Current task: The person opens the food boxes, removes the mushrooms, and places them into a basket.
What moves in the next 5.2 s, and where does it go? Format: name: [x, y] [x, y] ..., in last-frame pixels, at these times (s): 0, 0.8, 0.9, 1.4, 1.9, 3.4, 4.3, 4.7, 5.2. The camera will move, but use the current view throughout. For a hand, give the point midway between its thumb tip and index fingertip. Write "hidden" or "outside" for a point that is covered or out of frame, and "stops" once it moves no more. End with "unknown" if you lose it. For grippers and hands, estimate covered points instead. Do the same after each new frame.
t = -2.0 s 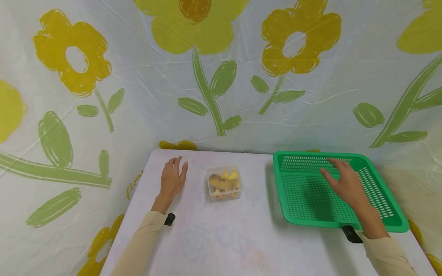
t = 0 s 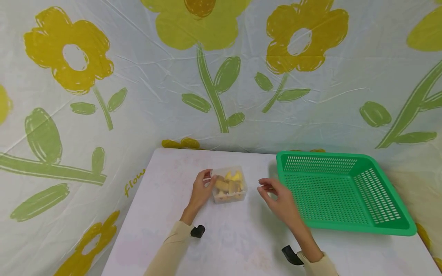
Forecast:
clear plastic food box with hinged lid: [229, 185] [232, 186] [232, 187] [232, 187] [232, 187] [232, 190] [233, 191] stops
left hand: [221, 173] [228, 186] [228, 188] [229, 190] [229, 190] [225, 183] stops
right hand: [266, 187] [248, 201] [247, 203] [241, 199] [240, 199] [253, 173] [252, 157] [250, 153] [250, 158]

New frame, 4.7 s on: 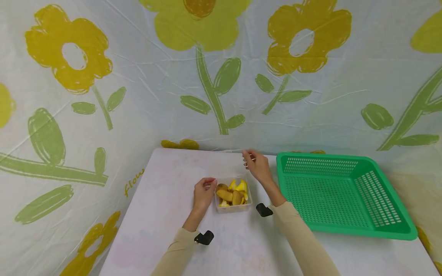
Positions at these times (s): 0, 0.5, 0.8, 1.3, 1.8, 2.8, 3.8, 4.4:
brown-capped thick mushroom: [230, 197] [230, 197] [230, 197] [230, 197] [230, 197] [230, 191] [270, 173] [296, 168]
right hand: [250, 154] [250, 159] [251, 161] [245, 166] [234, 182] [237, 187] [279, 167] [305, 161]

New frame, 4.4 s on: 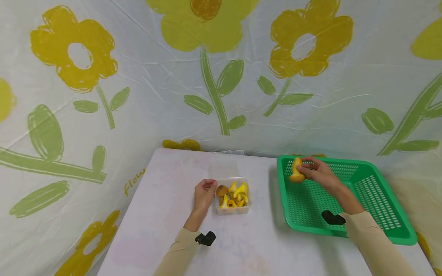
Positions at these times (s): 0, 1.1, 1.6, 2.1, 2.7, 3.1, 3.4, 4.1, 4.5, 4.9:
brown-capped thick mushroom: [297, 171] [289, 183] stops
yellow chanterelle mushroom: [242, 189] [242, 189] [242, 189] [242, 189] [242, 189] [242, 189] [242, 189] [237, 188] [238, 185] [249, 180]
right hand: [306, 164] [298, 179] [300, 173] [291, 167] [268, 171] [251, 180] [244, 188] [243, 189] [242, 184] [253, 177]

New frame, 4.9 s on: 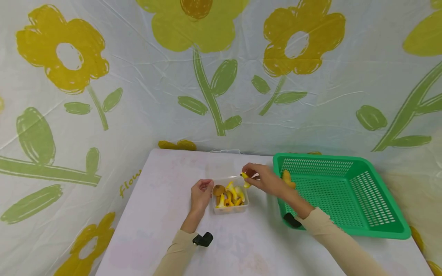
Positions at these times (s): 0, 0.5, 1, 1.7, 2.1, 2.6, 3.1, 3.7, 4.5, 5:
yellow chanterelle mushroom: [246, 180] [267, 172] [288, 168] [301, 176] [299, 180] stops
right hand: [250, 177] [274, 168] [297, 165] [308, 172] [306, 178] [304, 173] [295, 168] [273, 169] [244, 179] [236, 187]

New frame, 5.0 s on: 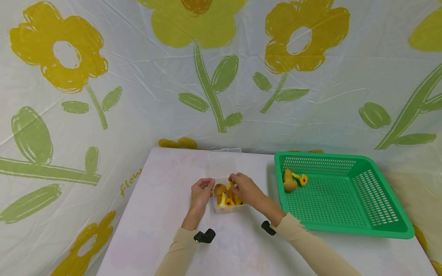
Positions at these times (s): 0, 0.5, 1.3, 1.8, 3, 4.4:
yellow chanterelle mushroom: [231, 186] [230, 187] [246, 181] [268, 173] [312, 173] [311, 181]
right hand: [237, 186] [236, 187] [253, 178] [276, 171] [320, 169] [314, 174]

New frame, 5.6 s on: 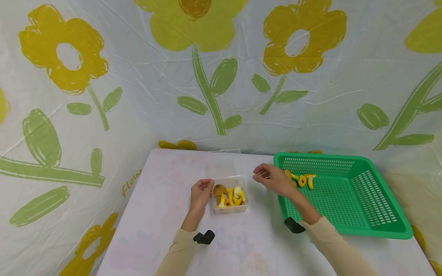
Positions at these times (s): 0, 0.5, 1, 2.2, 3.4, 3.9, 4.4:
yellow chanterelle mushroom: [222, 201] [222, 201] [222, 201] [232, 192] [283, 178] [297, 184] [300, 194]
right hand: [261, 176] [237, 187] [229, 196] [240, 184] [293, 170] [305, 175] [308, 187]

